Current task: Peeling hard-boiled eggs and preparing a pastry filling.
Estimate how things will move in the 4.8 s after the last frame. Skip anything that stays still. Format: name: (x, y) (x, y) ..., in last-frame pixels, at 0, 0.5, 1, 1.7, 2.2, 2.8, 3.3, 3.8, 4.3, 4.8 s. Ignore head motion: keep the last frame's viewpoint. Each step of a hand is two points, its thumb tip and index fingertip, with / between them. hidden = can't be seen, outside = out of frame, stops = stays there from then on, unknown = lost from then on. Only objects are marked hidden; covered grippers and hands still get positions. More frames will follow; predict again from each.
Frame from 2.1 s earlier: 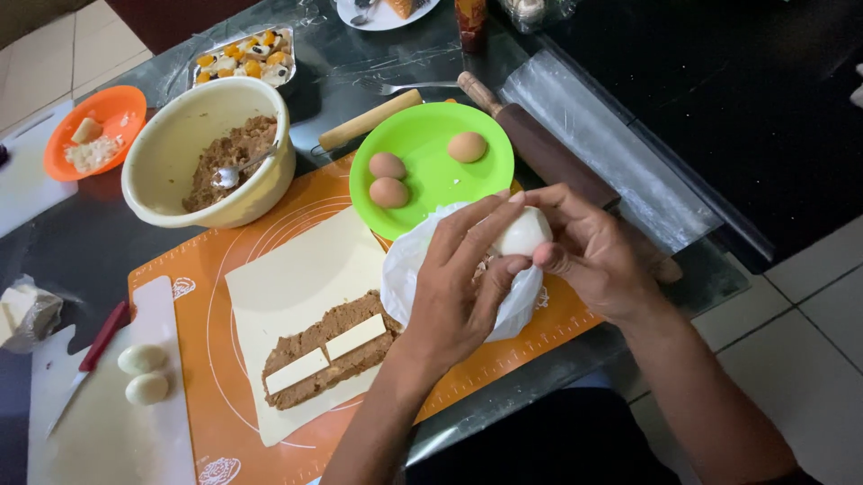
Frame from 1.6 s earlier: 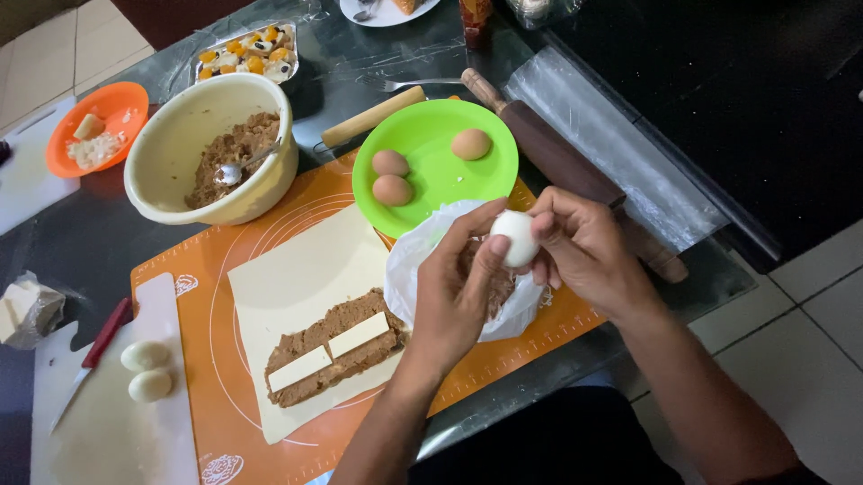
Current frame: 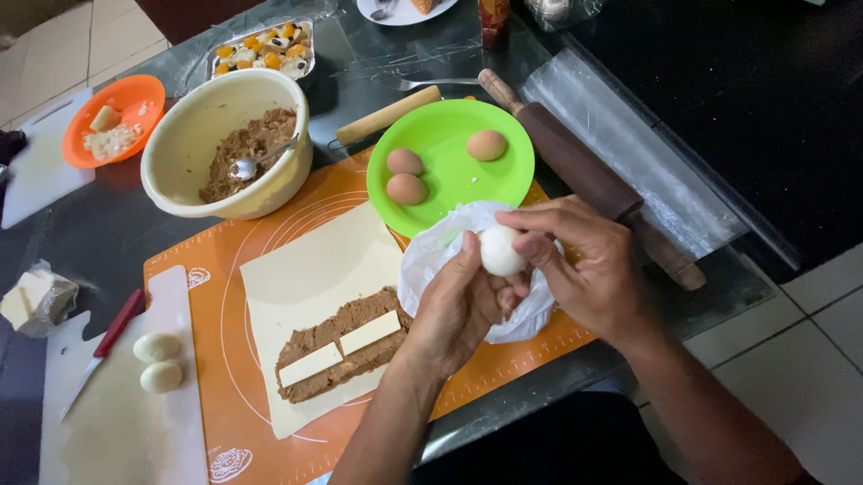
peeled hard-boiled egg: (502, 251) (477, 249) (478, 253) (442, 240) (545, 224) (475, 275) (178, 395) (142, 420) (151, 430) (151, 430)
white plastic bag of eggshells: (476, 272) (476, 272) (476, 272) (476, 272) (476, 272) (476, 272) (476, 272) (476, 272) (497, 279) (514, 238)
left hand: (458, 228)/(520, 249) (434, 227)/(511, 248) (433, 232)/(505, 255) (405, 227)/(470, 248) (437, 237)/(470, 258) (462, 254)/(520, 259) (272, 364)/(244, 337) (210, 404)/(133, 406) (437, 302)/(427, 289) (443, 222)/(434, 238)
right hand: (511, 244)/(504, 213) (511, 239)/(509, 213) (519, 247)/(524, 242) (500, 267)/(498, 224) (568, 226)/(525, 172) (504, 295)/(511, 191) unknown

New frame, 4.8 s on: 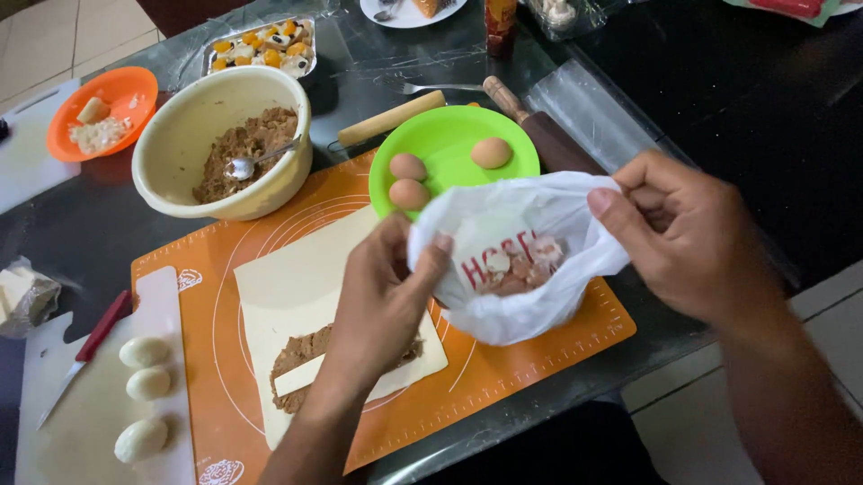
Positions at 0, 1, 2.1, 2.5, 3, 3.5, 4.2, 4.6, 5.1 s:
white plastic bag of eggshells: (515, 256) outside (420, 36) stops
metal fork: (441, 88) (441, 88) (410, 110) (404, 98) stops
small light wooden rolling pin: (391, 119) (391, 119) (395, 130) (364, 123) stops
left hand: (445, 237)/(434, 252) outside (373, 153)/(374, 142) (358, 157)/(361, 125) (326, 238)/(325, 200) (332, 263)/(323, 223) (328, 277)/(319, 238) stops
right hand: (600, 197)/(607, 207) outside (445, 111)/(436, 104) (506, 183)/(478, 177) (520, 210)/(478, 203) (507, 215)/(470, 220) (443, 92)/(433, 87) (506, 200)/(458, 200) (492, 161)/(457, 171)

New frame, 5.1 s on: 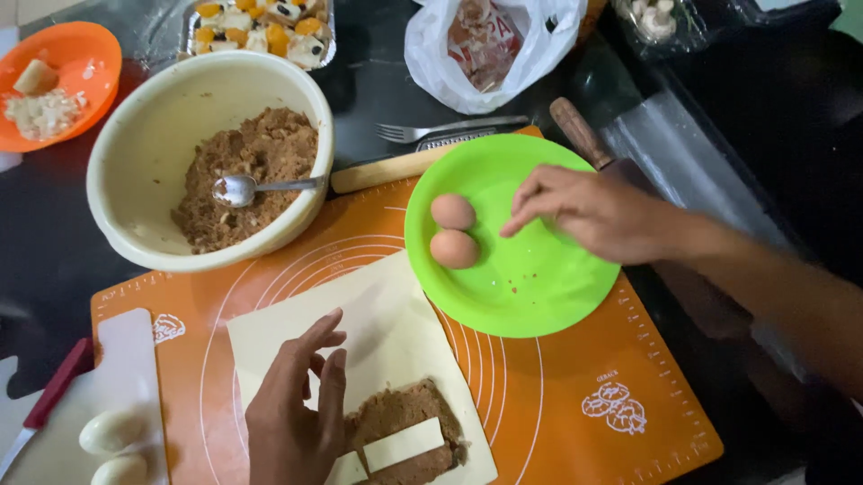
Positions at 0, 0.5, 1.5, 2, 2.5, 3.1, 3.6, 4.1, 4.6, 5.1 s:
left hand: (342, 359)/(332, 314) (339, 360)/(331, 317) (345, 357)/(339, 315) (348, 359)/(343, 315) (348, 359)/(342, 318) (349, 357)/(343, 316) (352, 358)/(349, 317) (356, 361)/(350, 318) (355, 358)/(349, 314) (340, 361)/(336, 314)
right hand: (555, 225)/(508, 232) (486, 53)/(509, 34) (582, 277)/(523, 263) (561, 278)/(507, 281) (580, 284)/(512, 288) (590, 283)/(525, 286) (601, 300)/(528, 288) (593, 298)/(534, 297) (573, 304)/(545, 299) (587, 248)/(582, 276)

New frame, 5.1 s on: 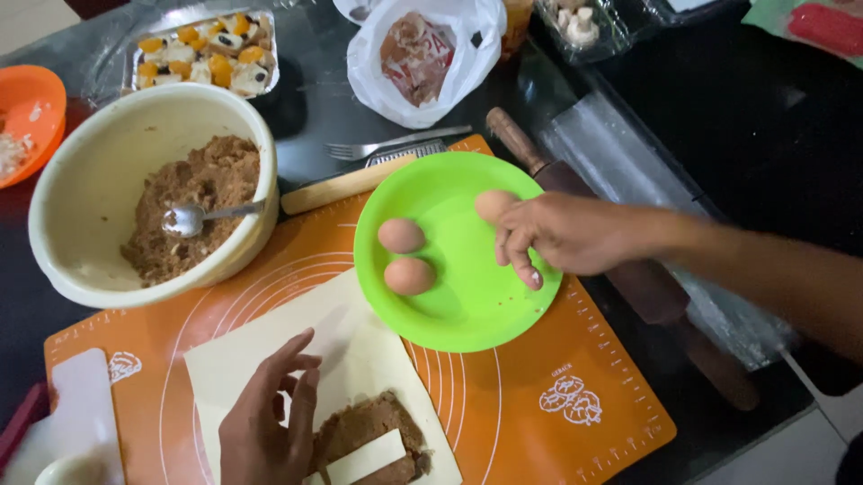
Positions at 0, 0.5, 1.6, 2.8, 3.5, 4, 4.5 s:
left hand: (312, 379)/(304, 333) (318, 385)/(308, 335) (327, 386)/(320, 342) (538, 348)/(545, 307) (532, 349)/(542, 310) (542, 347)/(557, 307) (544, 333)/(569, 314)
right hand: (541, 249)/(538, 276) (424, 61)/(424, 48) (571, 285)/(516, 293) (551, 321)/(541, 312) (575, 328)/(559, 313) (431, 31)/(431, 26) (432, 68)/(415, 51)

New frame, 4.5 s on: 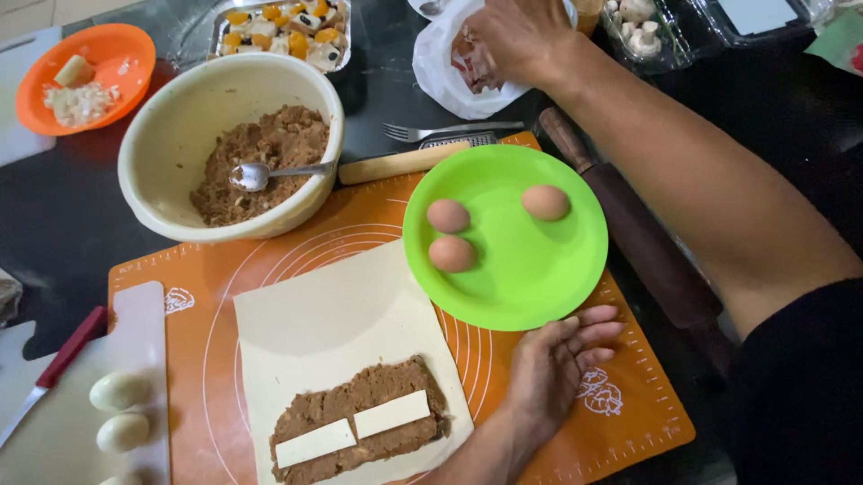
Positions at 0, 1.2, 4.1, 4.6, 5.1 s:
green plastic plate: (504, 237) (504, 237) outside hidden hidden
left hand: (569, 318)/(594, 305) (569, 325)/(581, 300) (206, 439)/(190, 426) (254, 483)/(247, 465) (124, 399)/(18, 364)
right hand: (489, 58)/(476, 39) (579, 297)/(560, 284) outside/(846, 257) unknown

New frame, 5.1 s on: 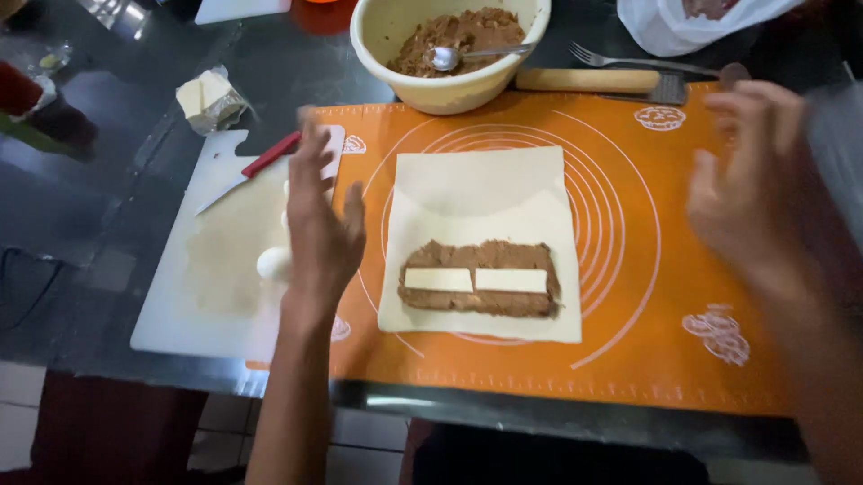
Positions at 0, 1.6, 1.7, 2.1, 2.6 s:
left hand: (341, 193)/(308, 126) (657, 300)/(652, 253) (665, 313)/(660, 267) (270, 347)/(341, 263) (181, 240)/(133, 211)

